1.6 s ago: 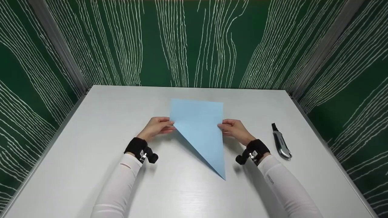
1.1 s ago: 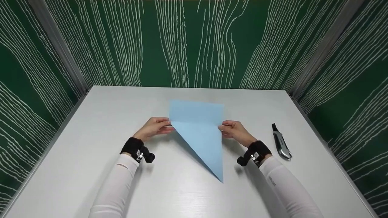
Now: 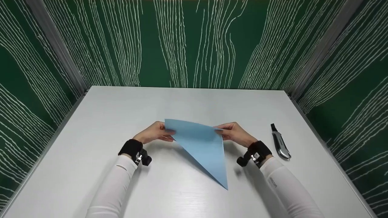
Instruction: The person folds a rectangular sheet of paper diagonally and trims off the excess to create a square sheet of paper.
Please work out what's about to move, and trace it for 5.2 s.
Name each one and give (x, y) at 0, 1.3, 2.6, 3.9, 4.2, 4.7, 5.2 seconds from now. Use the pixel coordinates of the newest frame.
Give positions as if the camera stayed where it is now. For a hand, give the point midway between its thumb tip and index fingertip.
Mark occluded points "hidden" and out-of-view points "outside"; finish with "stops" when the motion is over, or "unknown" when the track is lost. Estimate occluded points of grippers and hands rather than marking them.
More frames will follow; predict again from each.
left hand: (184, 131) (186, 130) (187, 128) (204, 130) stops
right hand: (222, 129) (220, 130) (219, 129) (216, 130) stops

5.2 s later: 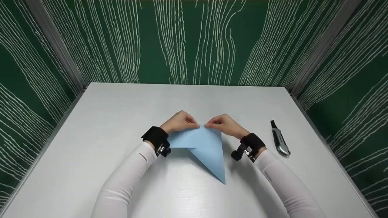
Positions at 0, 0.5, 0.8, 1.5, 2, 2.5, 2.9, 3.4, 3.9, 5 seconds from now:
left hand: (206, 125) (203, 124) (203, 125) (209, 124) (210, 124) (212, 124) (210, 125) (203, 126) (196, 127) (200, 127)

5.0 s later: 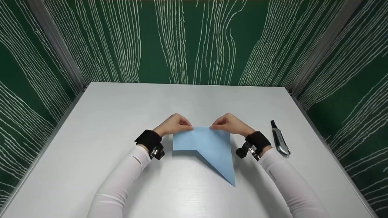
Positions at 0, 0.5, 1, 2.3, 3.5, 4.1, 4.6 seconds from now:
light blue sheet of paper: (209, 147) (211, 150) (215, 149) (204, 151) (204, 154) stops
left hand: (200, 127) (203, 130) (199, 130) (181, 133) (180, 136) (185, 133) (193, 138)
right hand: (219, 128) (213, 130) (212, 131) (225, 132) (224, 138) (221, 139) (217, 139)

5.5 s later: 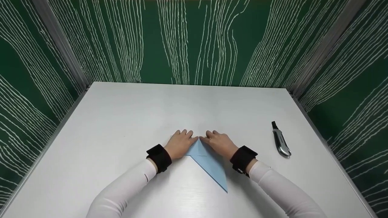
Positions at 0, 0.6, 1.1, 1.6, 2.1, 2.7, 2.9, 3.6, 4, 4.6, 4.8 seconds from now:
light blue sheet of paper: (204, 154) (204, 154) (204, 154) (205, 154) (203, 153) (197, 153) (197, 152) (189, 151) (183, 149) stops
left hand: (202, 139) (187, 138) (178, 139) (180, 144) (181, 140) (187, 130) (193, 133) (197, 135) (198, 134) (203, 137) (203, 138)
right hand: (213, 139) (223, 139) (229, 140) (230, 141) (230, 142) (227, 150) (227, 151) (222, 160) (215, 161) (208, 152) (207, 152)

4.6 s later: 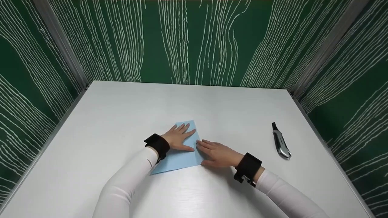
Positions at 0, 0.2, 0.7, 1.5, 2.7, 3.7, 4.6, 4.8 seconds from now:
light blue sheet of paper: (183, 152) (184, 152) (188, 149) (192, 147) stops
silver and black utility knife: (281, 142) (281, 142) (281, 142) (281, 142) (281, 141) (248, 138) (209, 171) (205, 175)

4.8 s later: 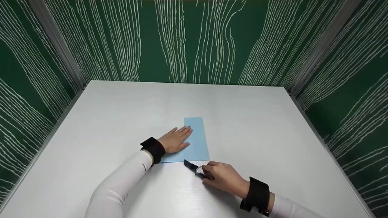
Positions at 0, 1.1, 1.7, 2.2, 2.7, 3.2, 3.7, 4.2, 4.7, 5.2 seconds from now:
silver and black utility knife: (203, 173) (203, 174) (202, 177) (203, 177) (202, 178) (205, 178) (206, 177) (209, 174) (212, 174) (213, 174)

